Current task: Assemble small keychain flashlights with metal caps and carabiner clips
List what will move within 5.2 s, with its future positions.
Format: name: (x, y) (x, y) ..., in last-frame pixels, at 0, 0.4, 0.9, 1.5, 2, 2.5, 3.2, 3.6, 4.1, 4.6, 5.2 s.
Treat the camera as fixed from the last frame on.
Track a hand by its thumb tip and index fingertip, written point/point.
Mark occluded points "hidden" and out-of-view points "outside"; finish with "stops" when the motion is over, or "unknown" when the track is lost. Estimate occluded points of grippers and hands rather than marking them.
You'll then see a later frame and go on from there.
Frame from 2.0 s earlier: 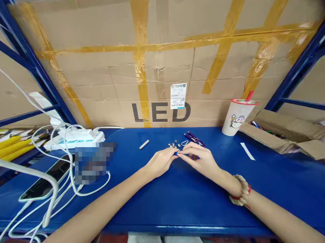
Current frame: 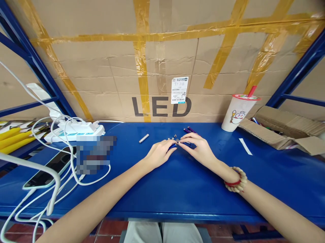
blue keychain flashlight body: (174, 144) (174, 145) (167, 141) (166, 141) (167, 143) (171, 146) (173, 146) (173, 145) (168, 146) stops
left hand: (176, 148)/(178, 144) (176, 148)/(178, 144) (169, 141)/(170, 140) (169, 140)/(168, 142) (171, 142)/(171, 142) (174, 147)/(175, 146) (177, 148)/(177, 146) (176, 148)/(176, 146) (173, 145)/(172, 144) (174, 145)/(173, 145) (174, 146)/(173, 146)
right hand: (181, 143)/(178, 143) (180, 146)/(177, 145) (178, 147)/(176, 141) (174, 152)/(170, 140) (176, 148)/(172, 147) (176, 149)/(175, 149) (180, 145)/(177, 145) (180, 146)/(177, 145) (178, 149)/(175, 139) (179, 149)/(176, 147) (177, 153)/(180, 152)

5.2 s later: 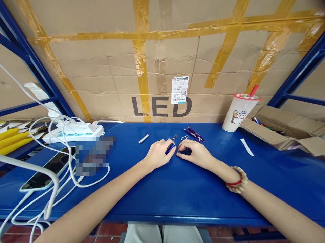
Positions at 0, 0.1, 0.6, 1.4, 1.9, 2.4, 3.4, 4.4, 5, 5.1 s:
blue keychain flashlight body: (170, 148) (170, 149) (170, 149) (170, 149) (175, 147) (177, 149) (177, 150) stops
left hand: (174, 147)/(174, 147) (174, 147)/(174, 147) (175, 148)/(174, 148) (174, 148)/(174, 147) (177, 149)/(178, 146) (178, 151)/(179, 148) (179, 152)/(182, 149) (176, 152)/(178, 151) (178, 153)/(177, 153) (178, 153)/(177, 153)
right hand: (178, 154)/(180, 153) (178, 153)/(179, 152) (178, 155)/(176, 153) (177, 154)/(178, 152) (180, 146)/(179, 144) (180, 150)/(180, 149) (180, 152)/(182, 154) (180, 151)/(181, 150) (180, 152)/(182, 154) (179, 151)/(182, 155)

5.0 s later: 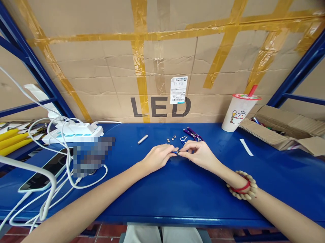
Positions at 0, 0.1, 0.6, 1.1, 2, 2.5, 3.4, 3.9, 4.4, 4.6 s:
blue keychain flashlight body: (175, 152) (175, 152) (174, 147) (174, 148) (174, 152) (174, 149) (170, 144) (168, 145) stops
flashlight end cap with carabiner clip: (179, 153) (179, 151) (178, 146) (178, 148) (178, 153) (178, 149) (181, 147) (182, 147) (180, 149) (180, 150)
left hand: (176, 153)/(176, 153) (176, 154)/(176, 154) (174, 148)/(177, 146) (175, 149)/(177, 149) (177, 155)/(177, 152) (176, 151)/(177, 148) (172, 145)/(173, 143) (171, 146)/(170, 144) stops
right hand: (178, 153)/(180, 154) (177, 151)/(181, 155) (179, 148)/(180, 146) (178, 149)/(180, 148) (177, 153)/(180, 156) (178, 149)/(180, 152) (185, 148)/(183, 148) (182, 148)/(182, 141) (184, 147)/(181, 148) (180, 149)/(178, 149)

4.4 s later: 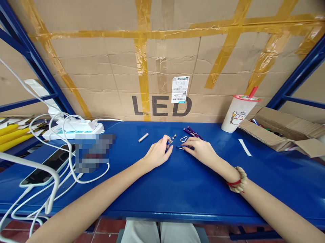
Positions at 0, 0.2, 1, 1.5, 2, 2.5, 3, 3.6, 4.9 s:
blue keychain flashlight body: (168, 143) (168, 144) (171, 145) (171, 149) (171, 149) (168, 147) (168, 145) (169, 147) (164, 142)
flashlight end cap with carabiner clip: (181, 148) (181, 149) (178, 146) (175, 149) (175, 149) (172, 149) (174, 149) (174, 150) (172, 147)
left hand: (172, 146)/(170, 144) (172, 146)/(170, 143) (176, 151)/(174, 148) (176, 151)/(175, 150) (176, 153)/(176, 149) (169, 149)/(171, 145) (170, 145)/(172, 146) (172, 147)/(172, 148) (166, 142)/(167, 142)
right hand: (184, 146)/(182, 147) (181, 148)/(179, 148) (178, 147)/(174, 141) (176, 153)/(174, 148) (177, 152)/(173, 148) (176, 154)/(170, 149) (175, 153)/(172, 148) (175, 153)/(175, 154) (176, 151)/(171, 144)

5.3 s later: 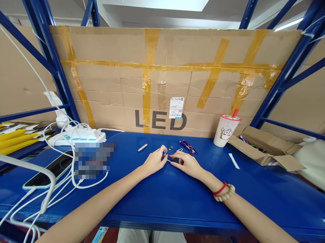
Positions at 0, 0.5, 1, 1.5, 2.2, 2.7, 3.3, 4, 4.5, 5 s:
flashlight end cap with carabiner clip: (171, 160) (171, 160) (170, 158) (170, 158) (171, 160) (170, 157) (170, 158) (172, 153) (173, 151) (173, 150)
right hand: (172, 162)/(169, 158) (170, 163)/(170, 160) (172, 160)/(167, 153) (171, 161)/(168, 156) (171, 162)/(170, 159) (172, 159)/(168, 153) (171, 161)/(169, 155) (174, 155)/(171, 156) (175, 153)/(170, 150) (175, 153)/(169, 150)

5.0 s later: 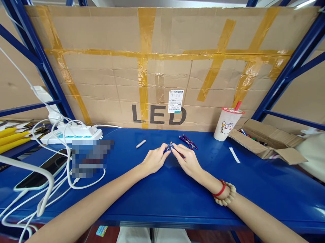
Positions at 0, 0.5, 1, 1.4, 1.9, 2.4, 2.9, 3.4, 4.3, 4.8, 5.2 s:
blue keychain flashlight body: (168, 148) (167, 148) (167, 152) (168, 150) (170, 149) (168, 151) (168, 151) (167, 151) (168, 151) (180, 140) (184, 139)
flashlight end cap with carabiner clip: (172, 146) (173, 148) (175, 152) (174, 149) (177, 151) (175, 151) (176, 151) (175, 151) (177, 152) (188, 143) (191, 142)
left hand: (169, 151)/(169, 151) (170, 151)/(169, 148) (171, 155)/(169, 150) (169, 152)/(168, 149) (169, 152)/(170, 149) (170, 152)/(170, 151) (170, 152)/(167, 152) (169, 151)/(166, 153) (170, 151)/(167, 153) (163, 149)/(164, 145) (163, 150)/(164, 147)
right hand: (173, 150)/(167, 147) (174, 149)/(170, 141) (172, 152)/(169, 148) (176, 148)/(171, 147) (173, 151)/(171, 147) (173, 151)/(171, 148) (173, 152)/(171, 149) (175, 150)/(171, 149) (173, 152)/(169, 149) (185, 142)/(183, 140) (189, 141)/(186, 138)

